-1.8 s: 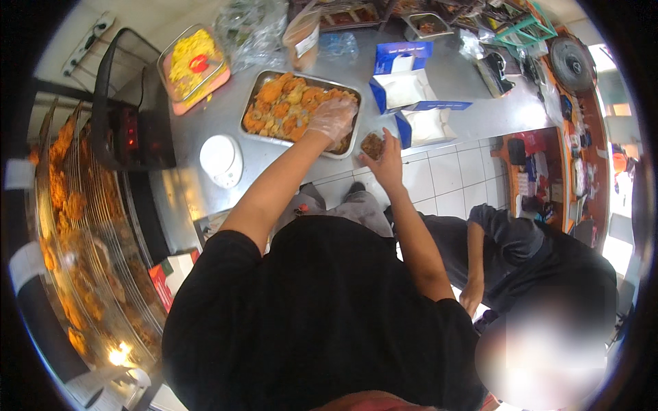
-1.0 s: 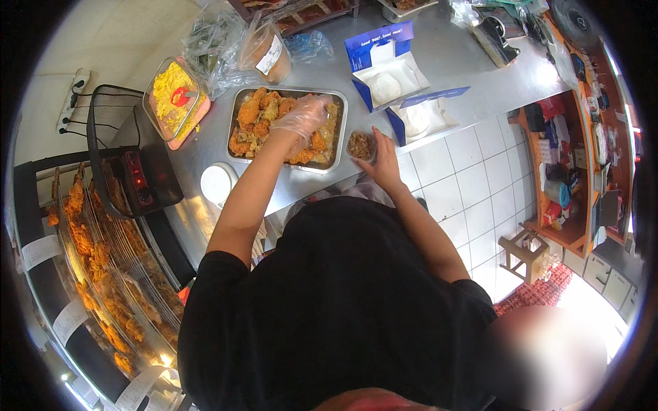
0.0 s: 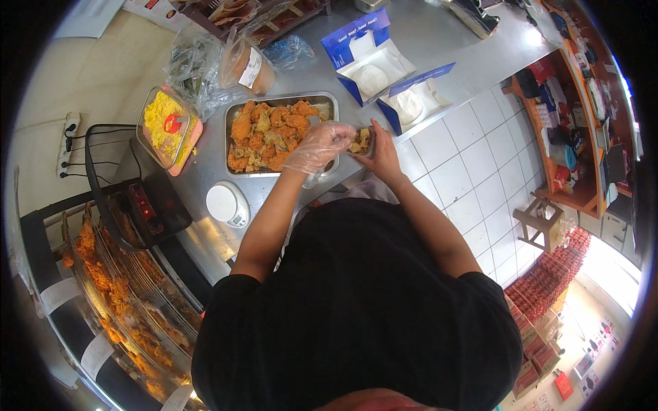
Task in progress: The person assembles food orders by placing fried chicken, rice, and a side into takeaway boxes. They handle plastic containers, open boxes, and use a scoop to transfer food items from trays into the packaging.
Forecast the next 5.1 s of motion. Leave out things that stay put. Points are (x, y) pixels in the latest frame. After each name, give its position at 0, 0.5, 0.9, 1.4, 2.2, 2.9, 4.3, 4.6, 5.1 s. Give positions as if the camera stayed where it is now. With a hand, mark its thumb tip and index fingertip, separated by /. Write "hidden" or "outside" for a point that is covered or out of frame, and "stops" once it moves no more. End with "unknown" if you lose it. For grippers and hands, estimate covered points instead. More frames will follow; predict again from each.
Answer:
clear plastic lid: hidden hidden hidden hidden hidden hidden (303, 343) (325, 343) (333, 324)
small fried chicken piece: hidden hidden hidden (266, 136) (357, 136) hidden hidden hidden hidden
left hand: (352, 144)/(355, 136) (306, 144)/(303, 132) (261, 161)/(257, 155) (271, 142)/(268, 134) (368, 165)/(367, 149) (346, 203)/(329, 190) (321, 348)/(314, 357) (319, 352)/(310, 356) (320, 327)/(315, 303)
right hand: (356, 155)/(373, 119) (359, 154)/(373, 123) (358, 153)/(371, 120) (357, 152)/(370, 121) (363, 154)/(373, 118) (363, 168)/(378, 124) (312, 342)/(288, 342) (331, 346)/(308, 346) (346, 332)/(313, 320)

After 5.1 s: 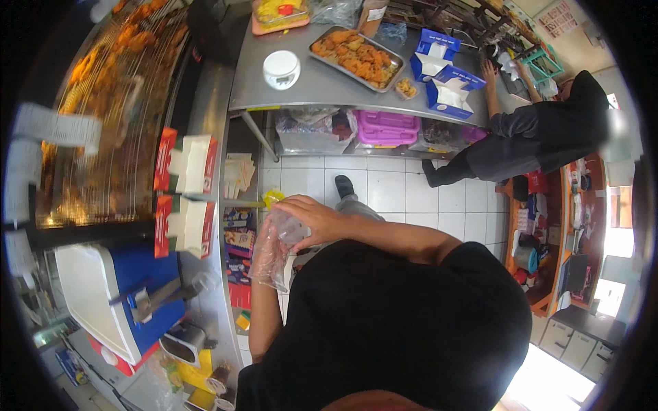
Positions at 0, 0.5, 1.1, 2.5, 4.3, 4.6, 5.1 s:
small clear plastic food cup: (406, 88) (406, 88) hidden hidden (459, 106) (459, 105) (464, 102)
clear plastic lid: (291, 228) hidden hidden hidden (458, 105) (459, 104) (444, 110)
left hand: (272, 226)/(277, 208) (312, 131)/(323, 127) (316, 129)/(324, 125) (295, 139)/(303, 135) (303, 127)/(317, 126) (299, 121)/(314, 119) (304, 123)/(316, 122)
right hand: (296, 252)/(275, 205) (386, 110)/(393, 86) (392, 97)/(399, 88) (398, 98)/(402, 95) (446, 104)/(462, 100) (448, 104)/(466, 100) (437, 105)/(443, 101)

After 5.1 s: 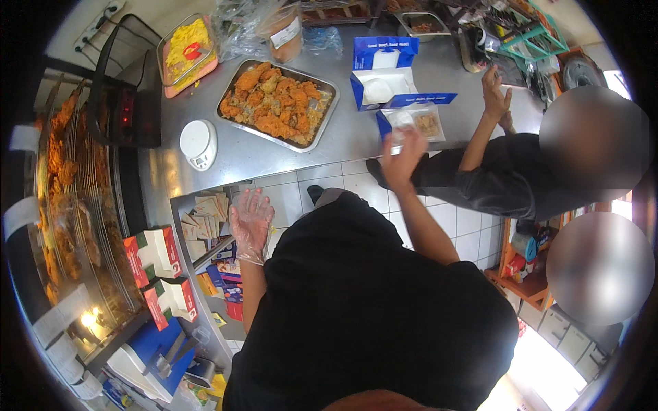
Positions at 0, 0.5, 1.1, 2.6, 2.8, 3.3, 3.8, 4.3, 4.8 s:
clear plastic lid: (397, 144) (275, 213) (237, 280) hidden hidden hidden hidden hidden hidden
left hand: (232, 205)/(249, 189) (255, 216)/(265, 202) (240, 287)/(244, 286) (215, 370)/(216, 362) (213, 368)/(209, 362) (213, 369)/(209, 364) (214, 371)/(210, 366) (214, 370)/(208, 370) (215, 372)/(205, 372)
right hand: (386, 138)/(395, 131) (276, 234)/(252, 205) (245, 282)/(233, 274) (198, 364)/(196, 362) (196, 359)/(196, 356) (202, 355)/(202, 352) stops

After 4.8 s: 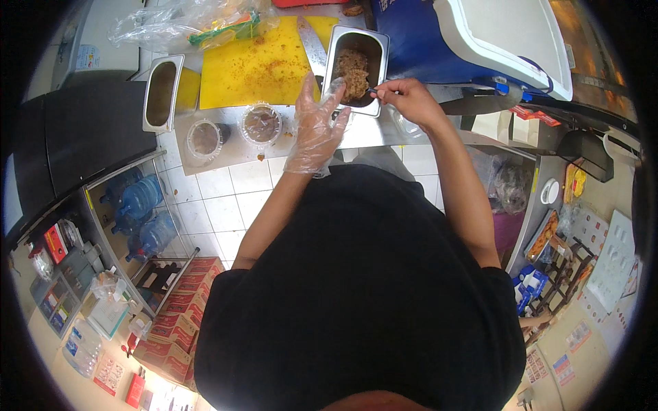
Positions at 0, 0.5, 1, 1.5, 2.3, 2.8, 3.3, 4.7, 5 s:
small clear plastic food cup: (405, 125) (405, 125) (405, 125) (407, 119) (407, 121) (410, 116) (403, 114) (515, 265) (515, 265)
black serving scoop: (366, 94) (379, 84) (437, 105) (421, 122) (423, 107) (389, 80) (389, 80) hidden hidden
left hand: (348, 112)/(342, 85) (366, 102)/(361, 67) (424, 135)/(429, 92) (400, 141)/(399, 116) (404, 144)/(408, 119) (387, 127)/(395, 108) (385, 123)/(377, 113) (530, 242)/(535, 241) (533, 228)/(537, 227)
right hand: (378, 91)/(375, 92) (390, 85)/(381, 85) (448, 115)/(437, 108) (431, 138)/(428, 127) (432, 124)/(431, 115) (355, 112)/(356, 99) (391, 126)/(418, 109) (503, 262)/(507, 280) (485, 268)/(486, 276)

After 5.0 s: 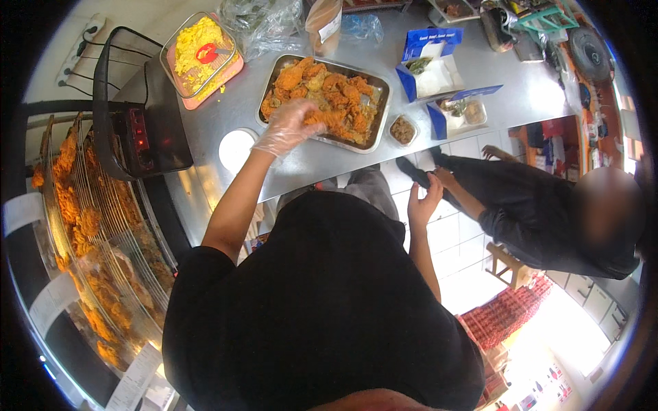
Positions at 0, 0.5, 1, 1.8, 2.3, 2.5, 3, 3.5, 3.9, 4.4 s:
large fried chicken piece: (326, 118) (301, 104) (296, 108) stops
small fried chicken piece: hidden hidden hidden (349, 101) (393, 121) (408, 128) (400, 130) (400, 130) (400, 130) hidden
left hand: (321, 126)/(315, 109) (309, 103)/(301, 88) (327, 118)/(326, 104) (355, 113)/(355, 101) (400, 135)/(404, 128) (401, 138)/(399, 137) (326, 95)/(328, 88) (337, 99)/(334, 88) (345, 94)/(350, 78) (349, 98)/(352, 86)
right hand: (415, 184)/(429, 174) (417, 179)/(426, 170) (407, 183)/(411, 174) (416, 189)/(418, 185) (421, 196)/(424, 192) (419, 195)/(421, 191) (419, 191)/(420, 188) (414, 193)/(415, 189) (409, 193)/(411, 189) (402, 191)/(405, 186)

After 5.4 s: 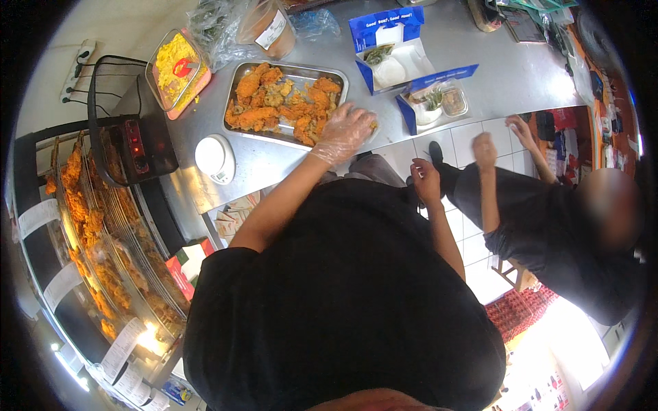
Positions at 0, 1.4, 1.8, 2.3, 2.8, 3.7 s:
left hand: (370, 131)/(372, 115) (365, 142)/(356, 111) (288, 92)/(281, 88) (286, 92)/(274, 81) (277, 159)/(273, 153) (297, 194)/(297, 188)
right hand: (412, 167)/(414, 161) (421, 157)/(420, 152) (430, 174)/(430, 169) (434, 181)/(434, 178) (373, 143)/(385, 115) (354, 145)/(370, 113)

